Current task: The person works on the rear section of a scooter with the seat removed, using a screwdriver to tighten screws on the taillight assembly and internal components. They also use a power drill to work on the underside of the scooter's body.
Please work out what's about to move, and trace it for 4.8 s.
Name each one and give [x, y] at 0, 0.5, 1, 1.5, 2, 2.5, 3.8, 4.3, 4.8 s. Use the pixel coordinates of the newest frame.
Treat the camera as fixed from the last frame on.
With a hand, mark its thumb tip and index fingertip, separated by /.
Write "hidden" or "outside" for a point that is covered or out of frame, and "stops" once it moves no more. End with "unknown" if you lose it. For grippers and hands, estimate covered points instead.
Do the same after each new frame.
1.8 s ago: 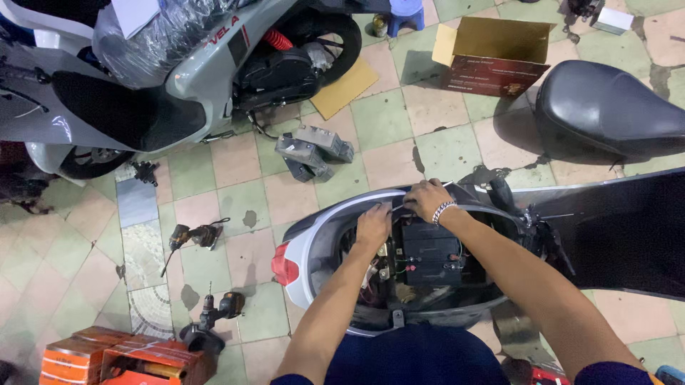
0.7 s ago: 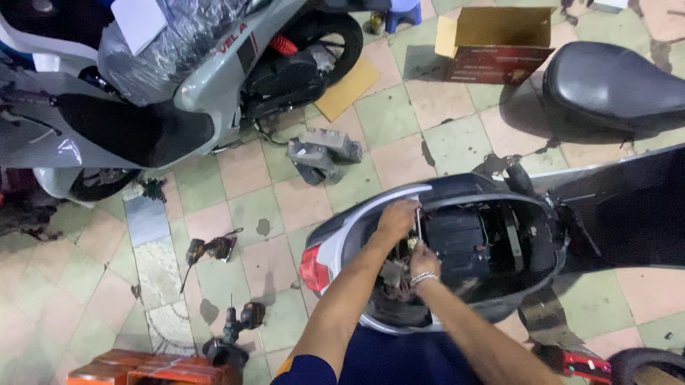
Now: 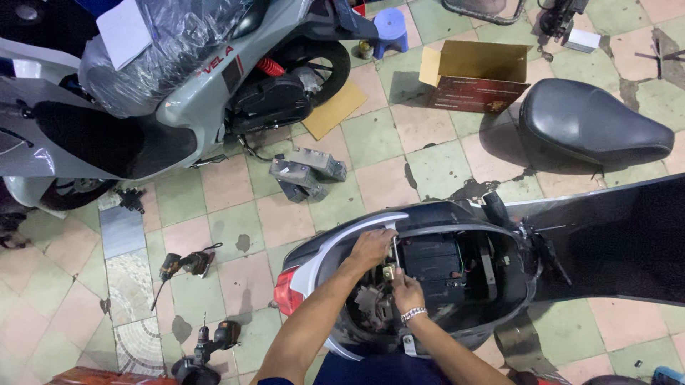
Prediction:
L-shaped metal socket wrench: [397, 255] [413, 232] [409, 225] [409, 228] [410, 249] [425, 251] [416, 330] [407, 332] [408, 330]
left hand: [387, 241]/[394, 235] [394, 239]/[394, 236] [398, 238]/[394, 238] [396, 238]/[394, 236] [391, 242]/[394, 238] [402, 248]/[402, 246] [415, 358]/[412, 353] [422, 355]/[414, 351] [418, 353]/[413, 349]
right hand: [398, 269]/[394, 288] [425, 231]/[438, 229] [417, 221]/[424, 209] [420, 226]/[433, 217] [422, 257]/[432, 267] [430, 261]/[441, 262] [421, 315]/[415, 305] [404, 319]/[395, 311] [409, 326]/[397, 298]

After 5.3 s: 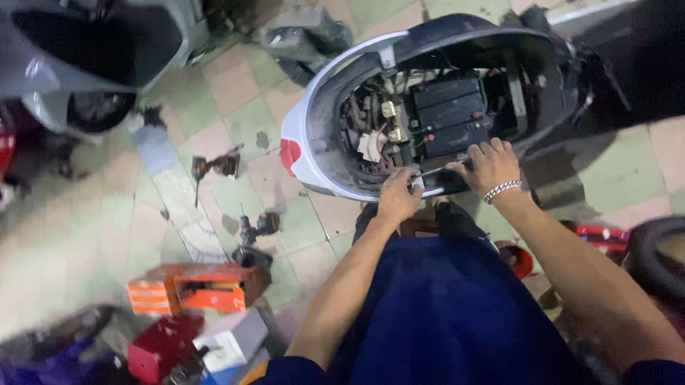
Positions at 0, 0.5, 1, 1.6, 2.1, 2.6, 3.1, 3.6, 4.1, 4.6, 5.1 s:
L-shaped metal socket wrench: [433, 171] [429, 195] [418, 210] [428, 213] [438, 182] [437, 148] [425, 151] [439, 162] [443, 166] [445, 189] [419, 169]
left hand: [419, 186]/[414, 172] [414, 208]/[419, 177] [406, 191]/[419, 180] [407, 190]/[418, 181] [402, 177]/[411, 170] [420, 179]/[418, 172] [426, 179]/[419, 180] [426, 180]/[420, 173] [422, 184]/[418, 178] [418, 184]/[417, 178] [388, 172]/[390, 165]
right hand: [450, 168]/[477, 159] [438, 208]/[449, 226] [419, 227]/[423, 236] [435, 242]/[432, 244] [467, 204]/[465, 196] [455, 130]/[454, 123] [433, 137]/[427, 120] [456, 156]/[465, 142] [456, 163]/[473, 150] [448, 199]/[471, 210] [440, 175]/[446, 181]

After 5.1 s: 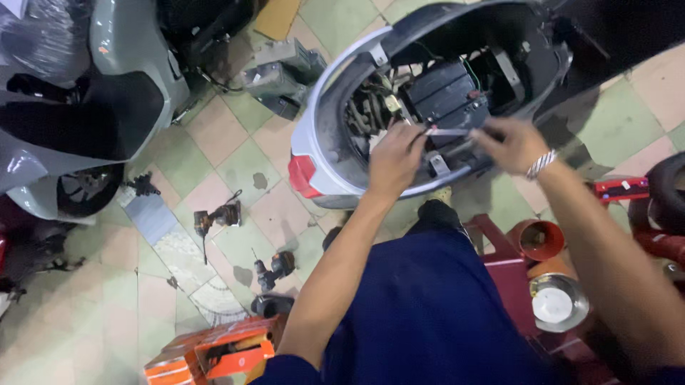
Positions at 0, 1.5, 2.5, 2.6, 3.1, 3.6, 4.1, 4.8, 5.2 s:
L-shaped metal socket wrench: [451, 133] [331, 196] hidden hidden [332, 193] [326, 195] [305, 189] [312, 194] [311, 195]
left hand: [421, 140]/[421, 133] [313, 164]/[317, 169] [319, 166]/[319, 162] [320, 168]/[316, 166] [319, 163]/[318, 167] [320, 169]/[316, 173] [318, 167]/[313, 170] [319, 167]/[320, 169] [319, 168]/[319, 169]
right hand: [472, 135]/[478, 142] [328, 206]/[334, 202] [334, 202]/[342, 204] [310, 197]/[315, 202] [330, 198]/[338, 205] [321, 202]/[327, 204] [299, 192]/[304, 192] [308, 204]/[313, 201] [306, 201]/[312, 206]

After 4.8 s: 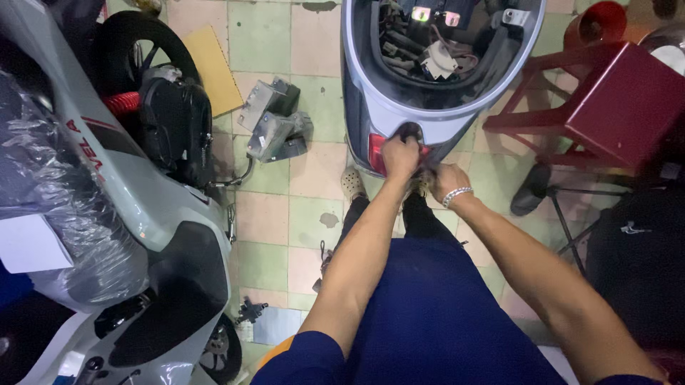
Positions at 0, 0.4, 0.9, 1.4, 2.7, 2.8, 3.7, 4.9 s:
L-shaped metal socket wrench: [425, 163] [426, 164] [429, 164] [407, 152] [397, 142] [397, 143] [438, 155] [425, 164]
left hand: [411, 135]/[409, 138] [411, 136]/[408, 138] [410, 131]/[412, 132] [417, 164]/[412, 163] [379, 160]/[380, 148] [395, 150]/[388, 150] [411, 135]/[399, 131] [407, 138]/[398, 137]
right hand: [431, 174]/[429, 168] [427, 173]/[434, 174] [427, 172]/[431, 172] [403, 188]/[410, 187] [391, 149]/[393, 151] [400, 157]/[401, 157] [447, 168]/[450, 166] [435, 185]/[441, 194]

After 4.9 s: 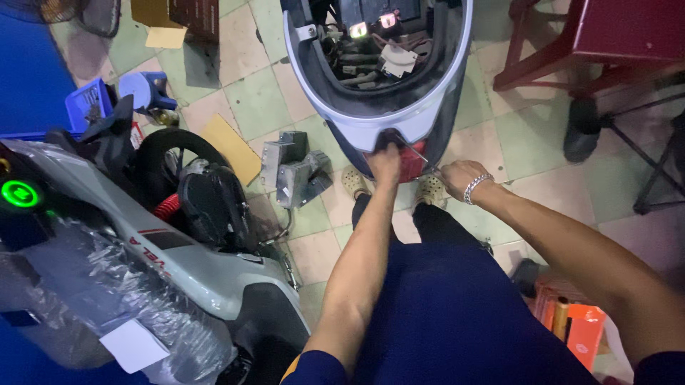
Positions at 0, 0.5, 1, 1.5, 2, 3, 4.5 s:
L-shaped metal socket wrench: [422, 158] [394, 163] [382, 157] [369, 150] [412, 166] [432, 153] [397, 161]
left hand: [393, 142]/[386, 144] [394, 176]/[390, 176] [343, 151]/[347, 142] [356, 160]/[359, 153] [393, 146]/[392, 158] [396, 140]/[395, 148] [399, 174]/[388, 178]
right hand: [439, 176]/[451, 181] [397, 201]/[401, 201] [328, 167]/[334, 159] [342, 148]/[336, 146] [426, 186]/[427, 180] [444, 162]/[447, 163] [392, 188]/[404, 187]

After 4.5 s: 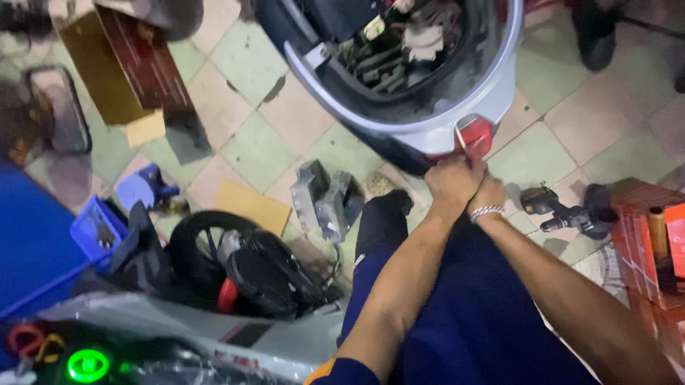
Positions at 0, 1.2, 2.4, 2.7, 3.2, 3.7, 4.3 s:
L-shaped metal socket wrench: [462, 144] [445, 197] [366, 211] [296, 185] [169, 45] outside outside
left hand: [483, 158]/[466, 167] [457, 206]/[454, 200] [372, 258]/[367, 252] [304, 232]/[310, 237] [171, 72]/[175, 89] outside outside
right hand: [463, 174]/[475, 168] [434, 213]/[431, 201] [367, 221]/[361, 217] [297, 190]/[296, 189] [180, 59]/[182, 65] outside outside

